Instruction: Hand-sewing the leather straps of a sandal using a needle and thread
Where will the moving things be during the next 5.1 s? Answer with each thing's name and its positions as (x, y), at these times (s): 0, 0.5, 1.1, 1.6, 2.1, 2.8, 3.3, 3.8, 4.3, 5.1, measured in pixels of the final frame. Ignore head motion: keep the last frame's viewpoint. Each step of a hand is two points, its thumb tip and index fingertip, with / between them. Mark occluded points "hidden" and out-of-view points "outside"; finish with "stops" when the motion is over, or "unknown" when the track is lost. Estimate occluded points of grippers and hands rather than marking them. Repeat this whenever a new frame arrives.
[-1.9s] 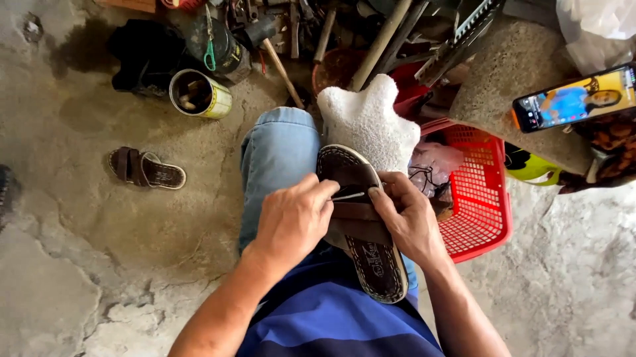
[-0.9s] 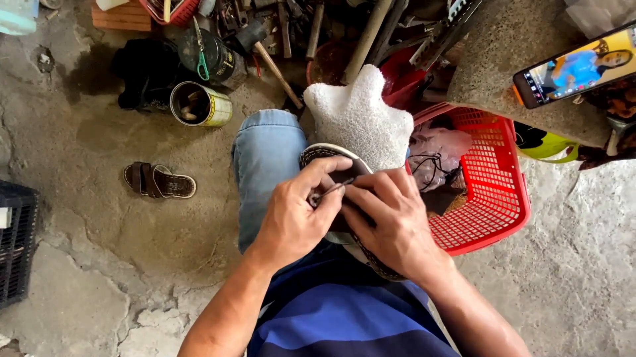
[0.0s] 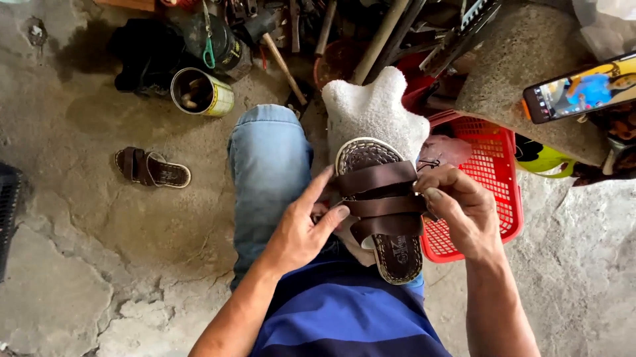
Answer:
brown leather sandal: (380, 209) (387, 210) (366, 210) (371, 218) (366, 207) (343, 206) (342, 210) (348, 212) (348, 217) (374, 231)
sewing awl needle: (324, 211) (326, 205) hidden hidden (327, 214) (293, 210) (314, 220) (324, 226) (315, 229) (254, 194)
left hand: (345, 207)/(332, 165) (346, 203)/(350, 191) (351, 255)/(355, 261) (338, 245)/(345, 247) (280, 240)/(285, 258) (302, 205)/(291, 216) (328, 212)/(341, 199) (331, 217)/(341, 203) (330, 220)/(342, 206) (258, 227)/(261, 191)
right hand: (427, 191)/(423, 192) (417, 205)/(412, 204) (375, 224)/(364, 214) (347, 304)/(345, 279) (374, 225)/(391, 194) (341, 228)/(365, 212) (450, 173)/(458, 183) (375, 189)/(375, 196) (348, 212)/(370, 196) (393, 195)/(380, 210)

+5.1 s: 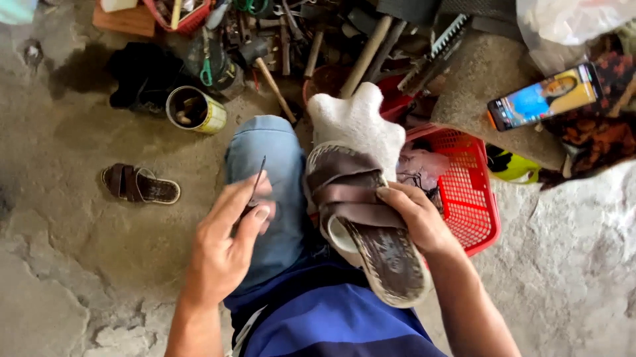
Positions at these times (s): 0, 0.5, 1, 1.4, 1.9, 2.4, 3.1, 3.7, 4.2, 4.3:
brown leather sandal: (366, 222) (381, 234) (385, 230) (383, 230) (344, 215) (341, 211) (340, 211) (327, 201) (301, 208) (296, 210)
sewing awl needle: (257, 180) (365, 198) (370, 191) (369, 191) hidden hidden hidden hidden hidden hidden
left hand: (261, 212)/(264, 178) (344, 222)/(357, 198) (353, 215)/(363, 190) (349, 215)/(363, 190) (302, 199)/(327, 187) (313, 196)/(335, 187) (324, 190)/(341, 185) (305, 192)/(325, 183) (284, 198)/(300, 179) (279, 200)/(294, 181)
right hand: (381, 188)/(371, 203) (392, 201)/(384, 216) (391, 200)/(382, 216) (390, 200)/(377, 214) (338, 206)/(352, 212) (344, 204)/(350, 205) (342, 206)/(355, 207) (328, 200)/(342, 204) (307, 203)/(320, 203) (303, 203)/(316, 203)

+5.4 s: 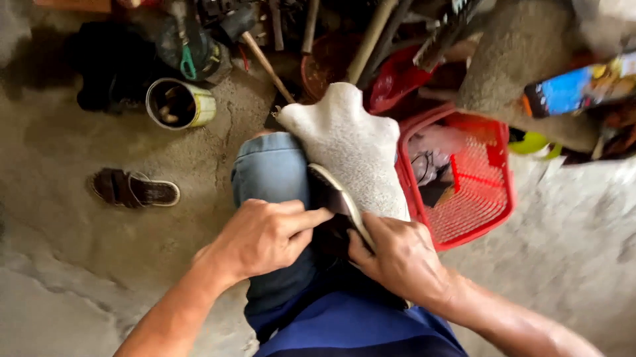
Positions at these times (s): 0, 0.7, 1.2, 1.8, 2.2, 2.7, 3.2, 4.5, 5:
brown leather sandal: (346, 226) (344, 217) (352, 224) (376, 235) (376, 230) (362, 223) (354, 222) (371, 209) (365, 234)
sewing awl needle: hidden hidden hidden (360, 211) (369, 202) hidden hidden hidden hidden
left hand: (307, 227)/(333, 213) (319, 222)/(341, 210) (314, 244)/(342, 208) (334, 244)/(352, 211) (344, 234)/(363, 201) (332, 238)/(354, 208) (333, 229)/(355, 208) (350, 225)/(365, 201) (334, 247)/(349, 217)
right hand: (351, 235)/(371, 241) (350, 225)/(369, 229) (364, 220)/(380, 229) (383, 205)/(377, 225) (383, 208)/(366, 224) (369, 225)/(393, 233) (362, 224)/(384, 232) (377, 203)/(399, 229) (367, 230)/(390, 232)

